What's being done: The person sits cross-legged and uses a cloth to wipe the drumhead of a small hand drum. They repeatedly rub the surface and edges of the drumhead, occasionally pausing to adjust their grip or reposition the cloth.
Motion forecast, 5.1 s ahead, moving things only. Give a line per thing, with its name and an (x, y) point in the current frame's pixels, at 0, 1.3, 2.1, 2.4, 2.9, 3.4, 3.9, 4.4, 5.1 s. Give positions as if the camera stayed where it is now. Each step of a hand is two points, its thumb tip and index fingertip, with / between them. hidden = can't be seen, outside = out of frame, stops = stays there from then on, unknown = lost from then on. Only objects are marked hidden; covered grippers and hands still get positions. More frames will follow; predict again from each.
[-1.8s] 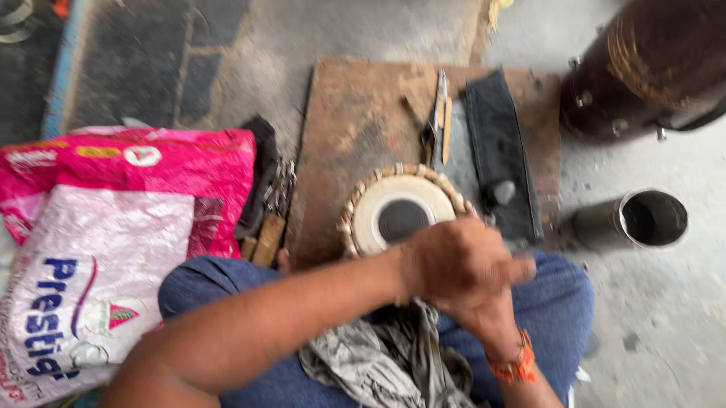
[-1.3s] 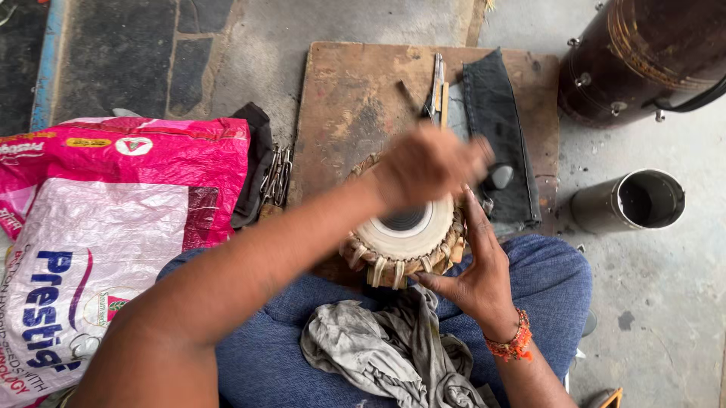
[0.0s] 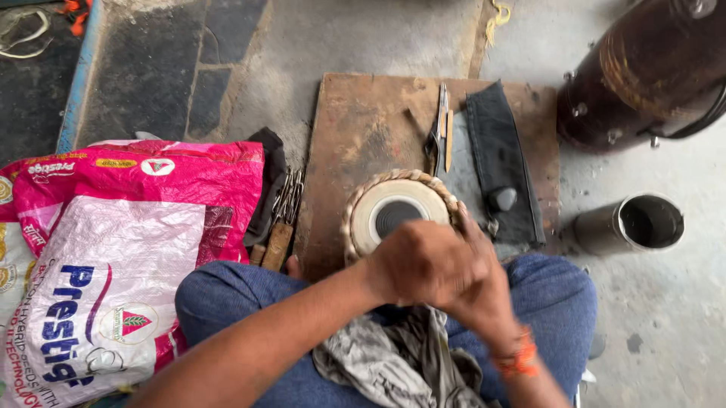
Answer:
small tabla drum with laced sides: (400, 227) (395, 228) (392, 219) (392, 220) (390, 216) (392, 224) (396, 230) (402, 228) (401, 224)
left hand: (457, 244)/(457, 238) (466, 157)/(466, 150) (465, 190)/(468, 180) (460, 188)/(465, 177) (435, 220)/(439, 208) (434, 206)/(435, 193) (425, 182)/(424, 169) (448, 209)/(445, 196) (480, 192)/(474, 178)
right hand: (429, 280)/(475, 205) (399, 276)/(460, 195) (397, 274)/(452, 188) (399, 273)/(456, 190) (407, 270)/(456, 194) (403, 273)/(462, 191) (406, 275)/(465, 194) (404, 281)/(462, 201) (409, 280)/(464, 203)

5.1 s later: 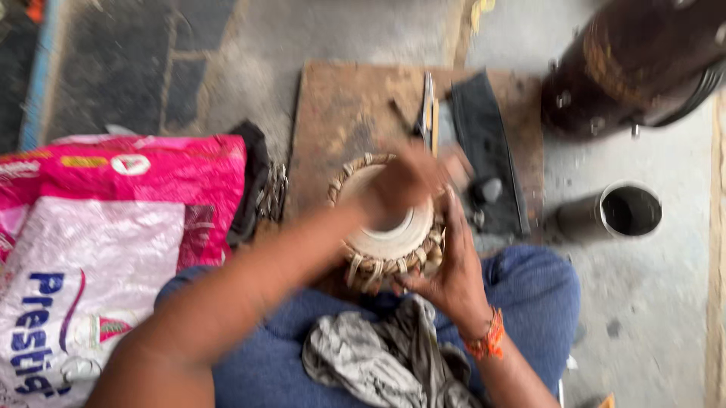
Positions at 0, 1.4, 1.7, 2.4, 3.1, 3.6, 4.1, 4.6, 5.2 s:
small tabla drum with laced sides: (388, 220) (394, 230) (394, 230) (398, 230) (420, 224) (441, 227) stops
smooth dark polishing stone: hidden hidden (491, 347) (434, 232) (456, 242) (472, 249) (483, 213) (507, 198) hidden
left hand: (467, 185)/(461, 170) (522, 375)/(519, 333) (410, 301)/(402, 245) (387, 253)/(376, 190) (409, 185)/(413, 152) (438, 190)/(443, 157) (441, 194)/(447, 159) (440, 191)/(446, 158) (434, 193)/(441, 158)
right hand: (396, 274)/(451, 195) (534, 303)/(474, 268) (495, 310)/(485, 312) (425, 224)/(433, 216) (452, 159)/(463, 147) (504, 183)/(492, 177) (506, 184)/(489, 162) (515, 169)/(499, 141) (499, 180)/(493, 139)

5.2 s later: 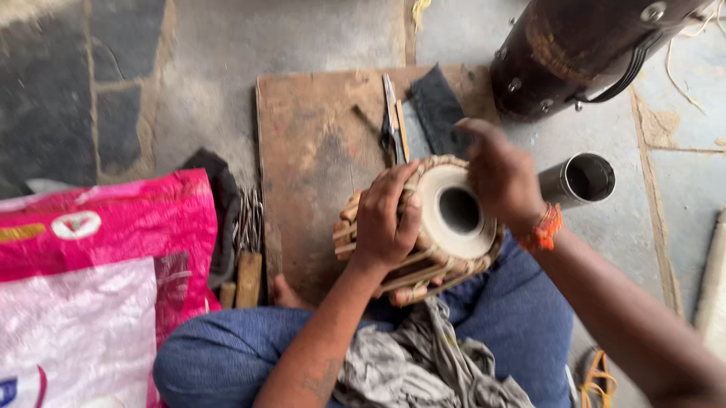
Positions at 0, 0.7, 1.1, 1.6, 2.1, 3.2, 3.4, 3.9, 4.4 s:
small tabla drum with laced sides: (431, 227) (412, 237) (402, 250) (406, 240) (404, 241) (401, 249) (396, 244) (398, 245) (385, 244)
left hand: (417, 194)/(415, 158) (375, 210)/(382, 180) (375, 203)/(375, 187) (378, 202)/(391, 179) (367, 188)/(388, 185) (368, 180)/(385, 169) (372, 186)/(375, 180) (368, 193)/(390, 182) (369, 182)/(390, 172)
right hand: (470, 170)/(459, 132) (388, 278)/(361, 259) (403, 211)/(396, 179) (381, 289)/(360, 269) (366, 265)/(349, 243) (368, 227)/(366, 201) (373, 251)/(370, 225) (378, 317)/(370, 296) (369, 236)/(385, 226)

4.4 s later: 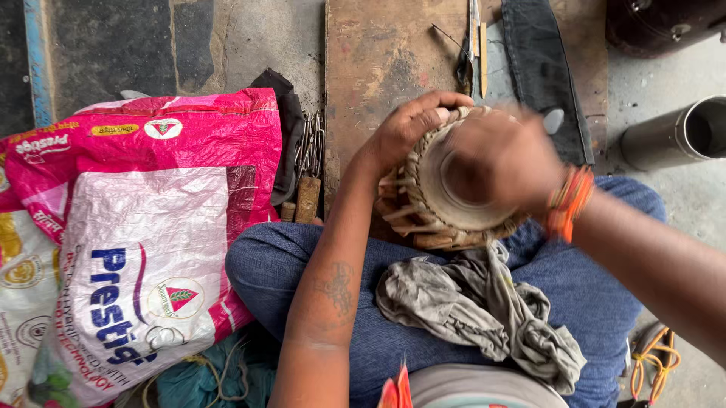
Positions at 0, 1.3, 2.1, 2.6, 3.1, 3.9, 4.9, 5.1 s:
small tabla drum with laced sides: (454, 179) (475, 187) (465, 192) (468, 198) (478, 186) (472, 195) (482, 189) (477, 184)
left hand: (446, 110)/(469, 102) (462, 133)/(484, 114) (452, 129)/(478, 115) (449, 120)/(468, 129) (445, 118)/(460, 123) (466, 144)/(476, 129) (461, 121)/(486, 121) (462, 116)/(465, 103)
right hand: (439, 168)/(459, 158) (451, 242)/(461, 225) (453, 191)/(457, 172) (440, 159)/(440, 135) (430, 215)/(417, 191) (442, 178)/(438, 152) (451, 234)/(440, 207) (468, 192)/(465, 163)

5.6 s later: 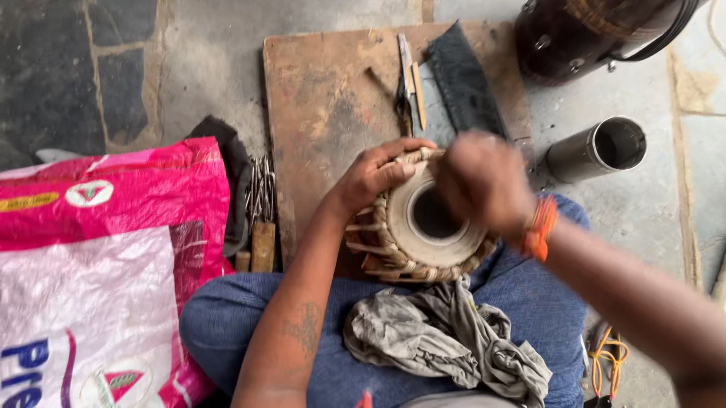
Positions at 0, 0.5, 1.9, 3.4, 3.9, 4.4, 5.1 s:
left hand: (408, 171)/(428, 151) (400, 171)/(415, 148) (393, 171)/(411, 147) (393, 146)/(391, 140) (394, 156)/(408, 145) (387, 158)/(398, 146) (405, 170)/(422, 143)
right hand: (442, 221)/(441, 194) (425, 252)/(426, 231) unknown

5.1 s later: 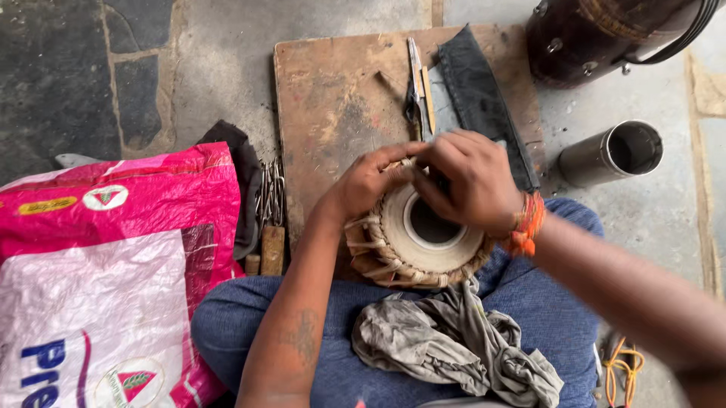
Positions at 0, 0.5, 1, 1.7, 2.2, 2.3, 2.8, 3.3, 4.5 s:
left hand: (415, 177)/(433, 149) (410, 173)/(427, 149) (404, 176)/(424, 153) (401, 179)/(421, 153) (395, 171)/(413, 152) (394, 173)/(409, 156) (403, 175)/(421, 150) (408, 175)/(403, 155) (412, 180)/(424, 146)

